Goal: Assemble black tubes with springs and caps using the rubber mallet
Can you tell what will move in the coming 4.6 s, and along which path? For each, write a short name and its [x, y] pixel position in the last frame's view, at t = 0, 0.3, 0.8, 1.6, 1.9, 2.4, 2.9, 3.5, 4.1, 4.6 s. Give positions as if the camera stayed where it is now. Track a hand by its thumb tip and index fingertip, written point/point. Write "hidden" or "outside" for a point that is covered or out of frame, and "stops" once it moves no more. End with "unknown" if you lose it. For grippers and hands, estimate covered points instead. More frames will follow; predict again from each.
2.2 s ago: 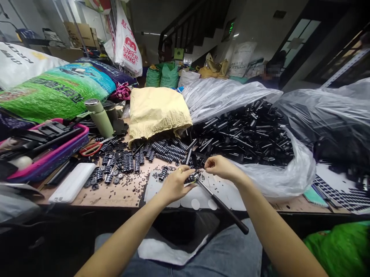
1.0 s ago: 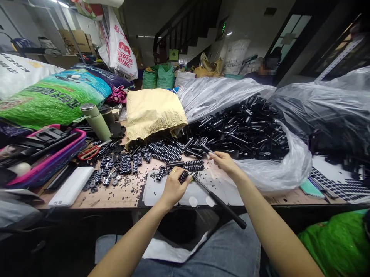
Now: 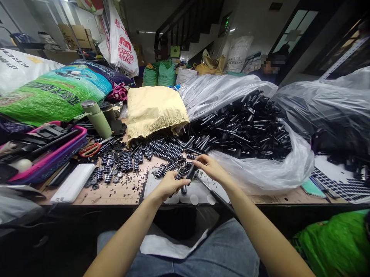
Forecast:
rubber mallet with black handle: [219, 199] [219, 199] [219, 199] [219, 199] [219, 199] [219, 199] [220, 194] [191, 208] [225, 190] hidden
black ribbed spring roller: [173, 176] [173, 181] [174, 189] [167, 195] [170, 191] [170, 189] [183, 189] [179, 189] hidden hidden
smooth black tube shell: [191, 173] [189, 175] [180, 191] [171, 193] [172, 191] [174, 187] [186, 188] [179, 188] hidden hidden
left hand: [192, 182]/[186, 184] [184, 174]/[185, 176] [177, 171]/[182, 170] [172, 174]/[177, 178] [172, 195]/[175, 182] [168, 194]/[174, 186] [180, 191]/[186, 185] [195, 208]/[191, 186] [180, 167]/[182, 167] [181, 163]/[182, 164]
right hand: [193, 166]/[194, 164] [184, 191]/[189, 159] [172, 214]/[181, 171] [164, 213]/[173, 175] [169, 201]/[169, 180] [178, 176]/[175, 170] [219, 198]/[219, 202] [195, 215]/[195, 219] [224, 188]/[228, 191] [192, 168]/[189, 167]

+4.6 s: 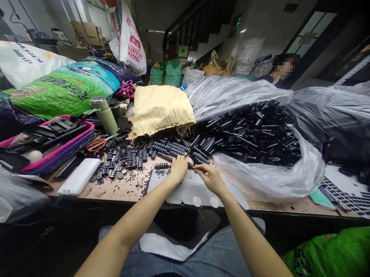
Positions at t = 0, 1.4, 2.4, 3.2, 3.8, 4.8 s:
rubber mallet with black handle: hidden [234, 203] [212, 203] [224, 192] [235, 204] [235, 204]
black ribbed spring roller: [186, 162] [178, 191] [183, 189] [181, 206] hidden hidden
smooth black tube shell: [197, 168] [183, 188] [186, 187] [182, 205] hidden hidden
black ribbed spring roller: hidden hidden hidden hidden [159, 161] [178, 186]
smooth black tube shell: hidden [198, 171] [198, 171] [198, 171] [199, 177] [188, 189]
left hand: [185, 163]/[186, 164] [184, 173]/[187, 175] [180, 193]/[187, 186] [176, 169]/[176, 171] [165, 158]/[162, 152] [181, 170]/[186, 169]
right hand: [197, 170]/[193, 168] [177, 208]/[184, 171] [214, 203]/[213, 208] [224, 193]/[228, 200] [203, 181]/[200, 179] [182, 208]/[191, 168]

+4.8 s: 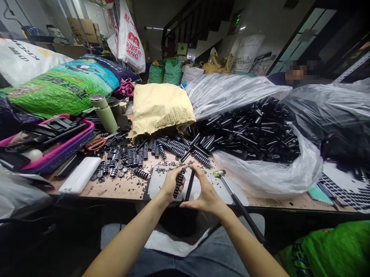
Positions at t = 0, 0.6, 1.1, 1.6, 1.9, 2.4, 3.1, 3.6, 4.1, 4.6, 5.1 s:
rubber mallet with black handle: [237, 202] [237, 202] [237, 202] [219, 195] [211, 191] [223, 189] [230, 203] stops
black ribbed spring roller: [179, 184] [182, 189] [189, 186] [187, 183] [182, 185] [193, 210] hidden hidden hidden hidden hidden
smooth black tube shell: [190, 186] [186, 187] [191, 185] [191, 182] [182, 185] [194, 207] hidden hidden hidden hidden hidden
black ribbed spring roller: hidden hidden hidden hidden hidden hidden [169, 145] [182, 167] [182, 174] [176, 171] [182, 187]
smooth black tube shell: hidden hidden hidden hidden hidden hidden [184, 157] [188, 177] [193, 183] [195, 187] [186, 185]
left hand: [183, 167]/[187, 167] [188, 171]/[190, 173] [188, 189]/[194, 179] [183, 187]/[190, 179] [200, 198]/[196, 179] [182, 166]/[185, 167] [172, 149]/[171, 145] [192, 169]/[188, 170] [182, 179]/[181, 169] [179, 165]/[182, 162] [187, 170]/[191, 171]
right hand: [183, 205]/[192, 166] [180, 205]/[187, 169] [190, 194]/[195, 173] [219, 195]/[216, 201] [208, 195]/[205, 199] [221, 191]/[225, 199] [185, 167]/[183, 168] [186, 189]/[189, 159] [186, 199]/[198, 166] [188, 206]/[200, 170] [182, 202]/[188, 168]

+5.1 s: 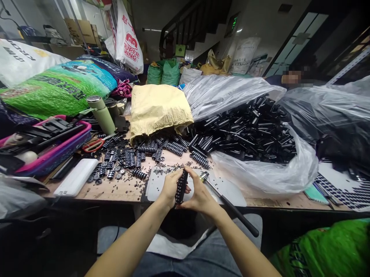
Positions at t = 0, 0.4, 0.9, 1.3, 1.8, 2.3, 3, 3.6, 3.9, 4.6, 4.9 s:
rubber mallet with black handle: [228, 204] [228, 204] [220, 192] [189, 200] [210, 185] [214, 195] stops
black ribbed spring roller: [180, 188] [186, 183] [185, 184] [181, 187] hidden hidden hidden hidden hidden hidden hidden
black ribbed spring roller: hidden hidden hidden hidden hidden [164, 176] [177, 170] [159, 170] [156, 171] [172, 172] [176, 171]
small round black cap: hidden hidden hidden hidden hidden [163, 160] [163, 160] [163, 160] [164, 162] [175, 166] [180, 166]
left hand: [185, 170]/[189, 171] [188, 186]/[189, 173] [182, 188]/[189, 181] [197, 198]/[196, 181] [159, 160]/[158, 159] [160, 177]/[160, 178] [181, 170]/[182, 164] [163, 170]/[164, 162] [160, 170]/[161, 164] [174, 173]/[177, 165] [179, 172]/[182, 165]
right hand: [179, 203]/[186, 169] [184, 191]/[188, 171] [217, 193]/[215, 199] [192, 197]/[192, 203] [210, 182]/[214, 186] [196, 157]/[194, 159] [182, 165]/[183, 162] [168, 164]/[164, 161] [164, 164]/[162, 160] [178, 168]/[174, 165] [183, 169]/[181, 166]

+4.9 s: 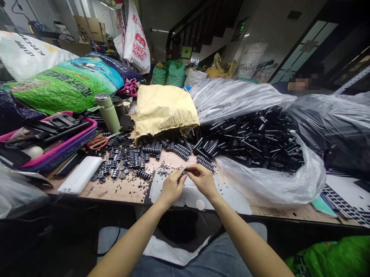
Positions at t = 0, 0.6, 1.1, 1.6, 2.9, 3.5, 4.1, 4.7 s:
rubber mallet with black handle: [223, 203] [223, 203] [223, 203] [223, 203] [213, 203] [200, 194] [224, 207] [224, 207]
black ribbed spring roller: [182, 175] [175, 174] [179, 184] [182, 191] [186, 185] [185, 190] hidden hidden
smooth black tube shell: hidden [200, 153] [189, 181] [185, 188] [190, 185] [187, 190] hidden hidden
left hand: [185, 177]/[188, 169] [181, 173]/[179, 165] [185, 171]/[186, 169] [187, 176]/[189, 174] [182, 189]/[189, 183] [192, 194]/[194, 190] [156, 148]/[151, 145] [189, 170]/[185, 175]
right hand: [190, 173]/[187, 170] [196, 154]/[196, 152] [185, 197]/[190, 163] [183, 204]/[185, 173] [215, 202]/[215, 211] [201, 195]/[202, 204] [204, 149]/[205, 149] [184, 179]/[186, 157]

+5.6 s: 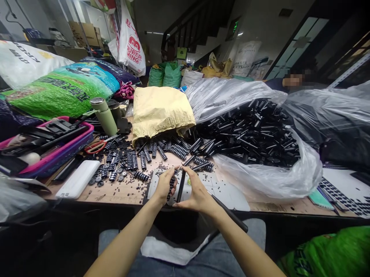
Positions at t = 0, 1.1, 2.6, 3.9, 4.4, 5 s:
rubber mallet with black handle: [221, 205] [222, 195] hidden [237, 207] stops
black ribbed spring roller: [171, 188] [186, 188] [204, 179] [179, 181] [188, 179] [186, 194]
smooth black tube shell: [181, 186] [190, 186] [214, 178] [207, 195] [207, 194] [190, 192]
left hand: [175, 169]/[179, 167] [183, 191]/[189, 185] [207, 182]/[210, 184] [175, 185]/[176, 180] [189, 164]/[194, 165] [192, 173]/[194, 180]
right hand: [176, 205]/[183, 168] [220, 197]/[218, 203] [225, 174]/[205, 179] [202, 206]/[208, 181] [201, 210]/[211, 178] [188, 212]/[192, 175]

